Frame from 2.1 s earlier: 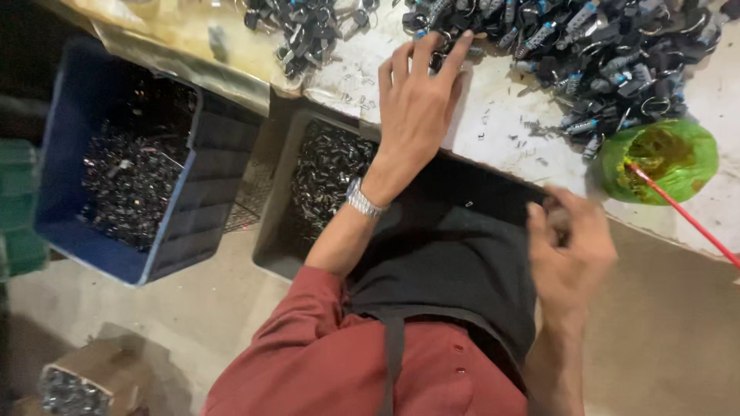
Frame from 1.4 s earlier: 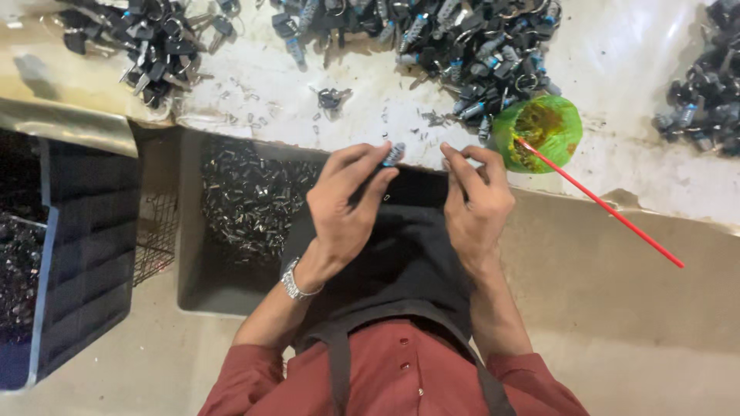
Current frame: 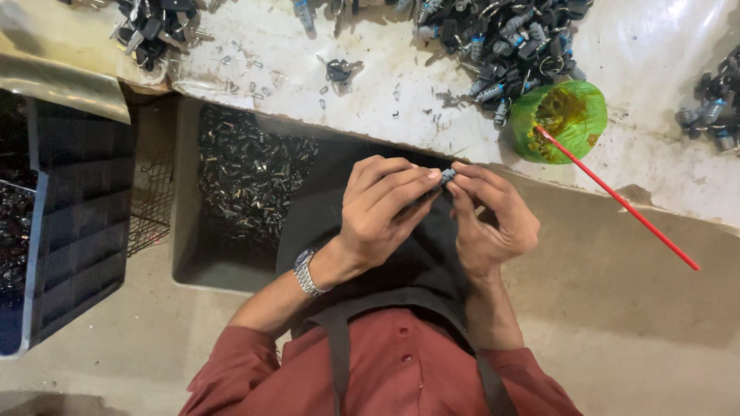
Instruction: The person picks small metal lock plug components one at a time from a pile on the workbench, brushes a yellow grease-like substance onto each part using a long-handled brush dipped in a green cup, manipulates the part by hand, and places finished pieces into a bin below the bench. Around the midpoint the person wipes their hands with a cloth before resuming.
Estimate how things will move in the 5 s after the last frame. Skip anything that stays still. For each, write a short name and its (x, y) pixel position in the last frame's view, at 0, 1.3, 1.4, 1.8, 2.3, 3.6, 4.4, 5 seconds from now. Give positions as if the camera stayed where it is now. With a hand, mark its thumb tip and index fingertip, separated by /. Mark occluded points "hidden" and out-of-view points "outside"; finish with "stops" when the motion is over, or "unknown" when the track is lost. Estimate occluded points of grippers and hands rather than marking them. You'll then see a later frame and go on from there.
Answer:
red long-handled brush: (619, 199) (643, 205) (686, 216) (691, 226) (572, 210) (624, 192) stops
metal lock plug with black key: (445, 177) (447, 186) (447, 189) (447, 175) (457, 169) outside hidden hidden
left hand: (434, 192)/(433, 172) (438, 200)/(437, 174) (439, 202)/(439, 176) (442, 191)/(439, 166) (455, 184)/(451, 159) outside outside (359, 103)/(363, 88)
right hand: (454, 179)/(465, 176) (642, 222)/(618, 202) (662, 234)/(637, 210) (694, 243)/(661, 222) (630, 236)/(597, 225) (450, 151)/(453, 143) (443, 135)/(450, 129) (454, 142)/(458, 131)

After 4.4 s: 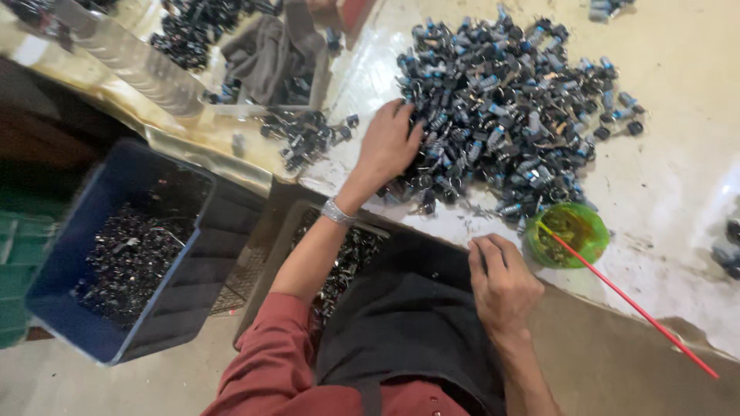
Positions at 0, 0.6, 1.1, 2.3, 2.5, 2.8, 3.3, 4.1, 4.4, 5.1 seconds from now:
metal lock plug with black key: hidden hidden hidden (468, 290) (466, 293) (456, 286) (477, 257) (474, 290) (474, 291) (479, 283)
left hand: (423, 119)/(411, 98) (410, 211)/(413, 201) (442, 171)/(434, 153) (467, 297)/(468, 273) (466, 299)/(467, 278) (465, 294)/(465, 284) (475, 259)/(474, 243) (469, 300)/(470, 278) (467, 300)/(467, 279) (470, 295)/(475, 271)
right hand: (474, 245)/(480, 241) (484, 252)/(485, 242) (491, 246)/(492, 241) (489, 294)/(493, 286) (484, 297)/(489, 289) (480, 297)/(486, 292) (505, 291)/(511, 288) (482, 297)/(490, 296) (483, 299)/(490, 297) (676, 345)/(649, 325)

